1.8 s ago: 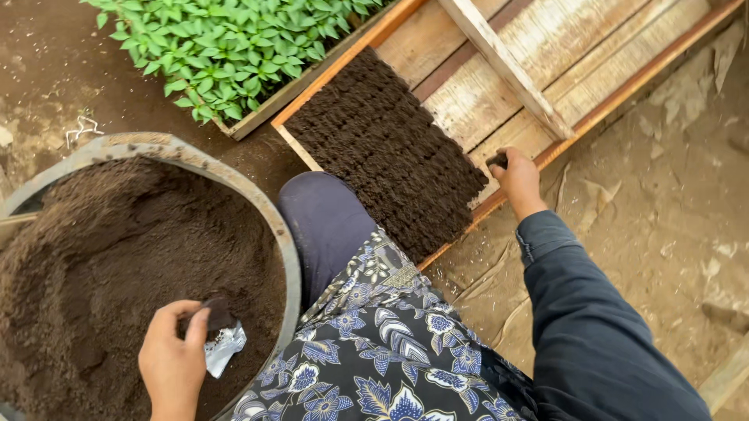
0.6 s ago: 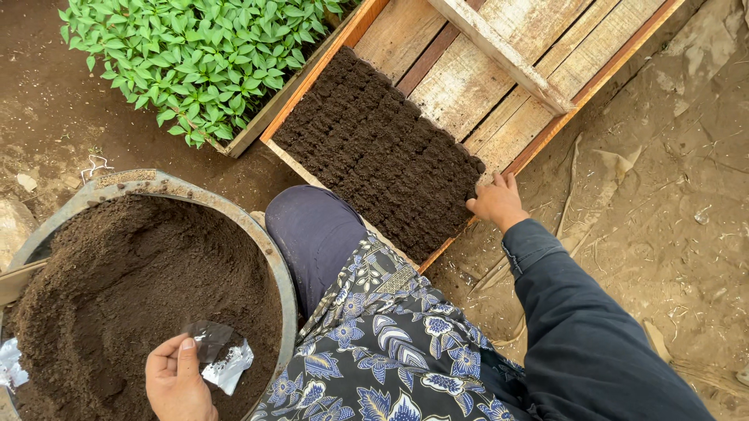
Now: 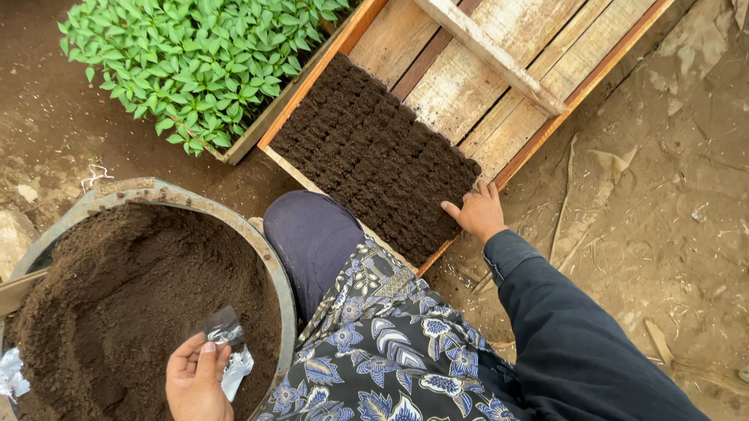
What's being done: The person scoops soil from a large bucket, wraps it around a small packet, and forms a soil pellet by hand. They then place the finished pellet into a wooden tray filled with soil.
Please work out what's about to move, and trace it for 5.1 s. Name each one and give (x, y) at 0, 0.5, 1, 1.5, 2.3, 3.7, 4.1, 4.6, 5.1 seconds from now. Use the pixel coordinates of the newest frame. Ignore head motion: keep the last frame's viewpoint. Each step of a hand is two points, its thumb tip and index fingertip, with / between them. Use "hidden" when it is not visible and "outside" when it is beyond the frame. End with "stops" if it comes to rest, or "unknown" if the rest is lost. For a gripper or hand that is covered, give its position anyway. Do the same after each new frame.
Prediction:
small plastic seedling bag: (221, 327) (203, 337) (193, 338) (156, 374) (83, 404) (141, 369) (110, 400) (127, 378) (134, 326)
left hand: (208, 344)/(201, 338) (207, 348)/(195, 344) (203, 347)/(199, 344) (143, 374)/(144, 367) outside/(86, 416) (116, 391)/(124, 371) outside/(89, 390) (90, 417)/(113, 355) (134, 366)/(119, 345)
right hand: (445, 205)/(467, 203) (456, 175)/(484, 200) (221, 273)/(212, 258) (156, 366)/(163, 359) (183, 290)/(188, 267) (178, 322)/(141, 292) (122, 376)/(100, 359) (113, 370)/(96, 367) (143, 338)/(125, 319)

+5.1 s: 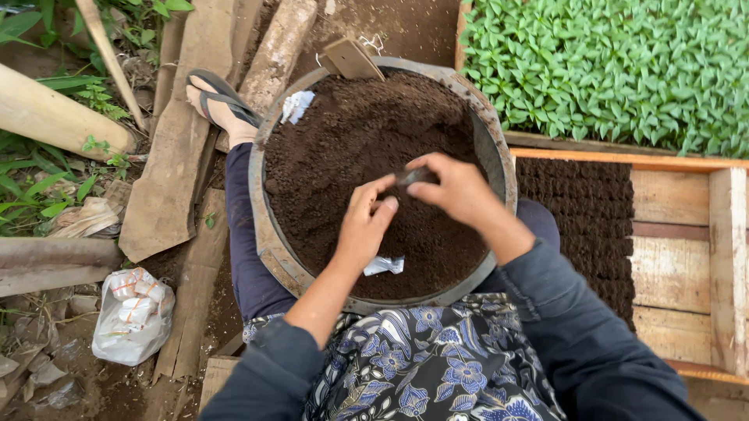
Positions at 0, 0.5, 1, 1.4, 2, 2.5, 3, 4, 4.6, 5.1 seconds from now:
small plastic seedling bag: (413, 178) (692, 280) (612, 344) (605, 340) hidden hidden hidden hidden hidden hidden
small plastic seedling bag: hidden (398, 263) (373, 244) (368, 236) (395, 234) (424, 234) (407, 232) (395, 219) (374, 210) (379, 204)
left hand: (394, 200)/(392, 177) (392, 267)/(393, 264) (365, 250)/(369, 237) (357, 234)/(351, 234) (374, 231)/(371, 230) (407, 233)/(415, 227) (402, 222)/(395, 227) (367, 207)/(387, 214) (359, 206)/(369, 197) (407, 208)/(395, 205)
right hand: (411, 190)/(411, 167) (682, 280)/(701, 274) (610, 341)/(620, 347) (601, 324)/(600, 342) (633, 298)/(656, 302) (483, 206)/(477, 181) (406, 218)/(406, 220) (404, 206)/(410, 204) (411, 147)/(396, 148) (416, 127)/(402, 143)

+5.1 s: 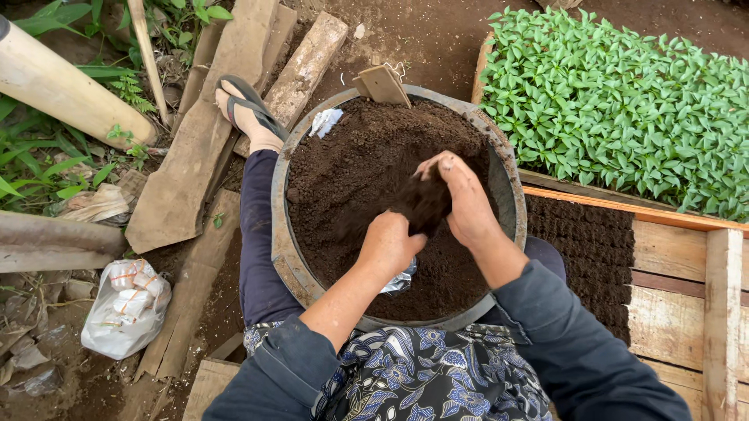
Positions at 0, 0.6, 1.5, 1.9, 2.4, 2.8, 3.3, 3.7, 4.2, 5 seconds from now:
small plastic seedling bag: (395, 228) (400, 222) (373, 209) (379, 208) (518, 210) (685, 369) (596, 388) (597, 386) hidden hidden
small plastic seedling bag: hidden hidden hidden hidden (394, 262) (378, 260) (393, 242) (403, 251) (419, 272) (407, 251)
left hand: (421, 236)/(409, 230) (375, 212)/(392, 201) (329, 201)/(367, 195) (330, 202)/(373, 185) (388, 275)/(376, 259) (360, 262)/(359, 258) (377, 245)/(375, 238) (392, 253)/(389, 244) (409, 263)/(411, 258) (423, 260)/(404, 238)
right hand: (442, 160)/(426, 174) (399, 238)/(402, 214) (388, 198)/(385, 194) (387, 212)/(385, 184) (514, 222)/(526, 200) (677, 367)/(698, 365) (590, 394)/(600, 385) (593, 390)/(598, 384) (606, 297)/(615, 275) (416, 254)/(420, 253)

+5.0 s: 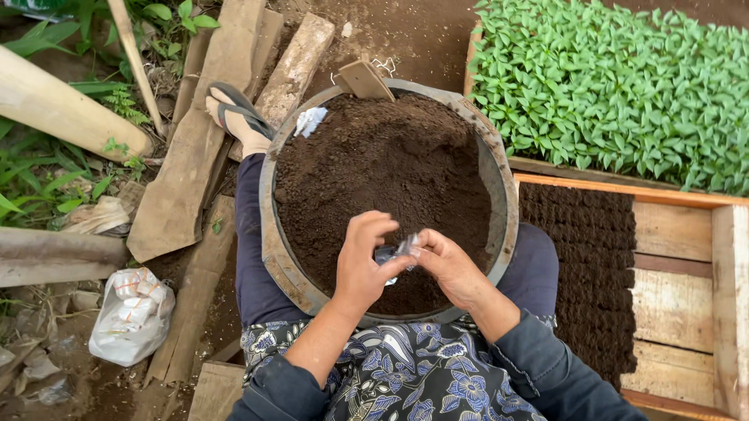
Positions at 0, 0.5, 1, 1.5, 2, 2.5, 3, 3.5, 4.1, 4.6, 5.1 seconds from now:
small plastic seedling bag: (401, 248) (384, 235) (363, 222) (364, 219) (365, 216) (344, 212) (351, 210) (367, 199) (671, 302) (614, 373) (612, 357)
left hand: (416, 257)/(396, 236) (369, 226)/(381, 241) (343, 225)/(349, 219) (396, 236)/(387, 242) (372, 209)/(368, 191) (318, 201)/(337, 195) (309, 205)/(348, 194) (318, 194)/(357, 170) (368, 268)/(368, 254) (323, 244)/(318, 243) (321, 240)/(318, 238)
right hand: (411, 250)/(415, 249) (390, 235)/(394, 234) (398, 176)/(385, 182) (409, 152)/(397, 169) (394, 225)/(398, 214) (369, 205)/(376, 179) (361, 198)/(360, 197) (355, 214)/(361, 185) (662, 302)/(678, 295) (616, 378)/(622, 373) (607, 352)/(614, 369)

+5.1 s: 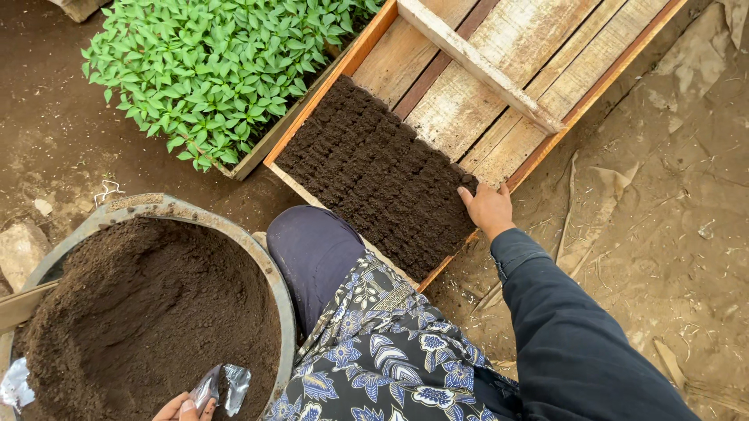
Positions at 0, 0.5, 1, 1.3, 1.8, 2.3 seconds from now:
small plastic seedling bag: (207, 387) (212, 390) (212, 402) (181, 396) (151, 417) outside
left hand: (189, 400)/(190, 396) (203, 406)/(182, 398) (187, 415)/(192, 403) (165, 405)/(165, 395) outside outside
right hand: (460, 191)/(482, 189) (447, 166)/(469, 150) (197, 287)/(178, 273) (179, 404)/(172, 383) (167, 396)/(183, 396) (139, 420)/(147, 414)

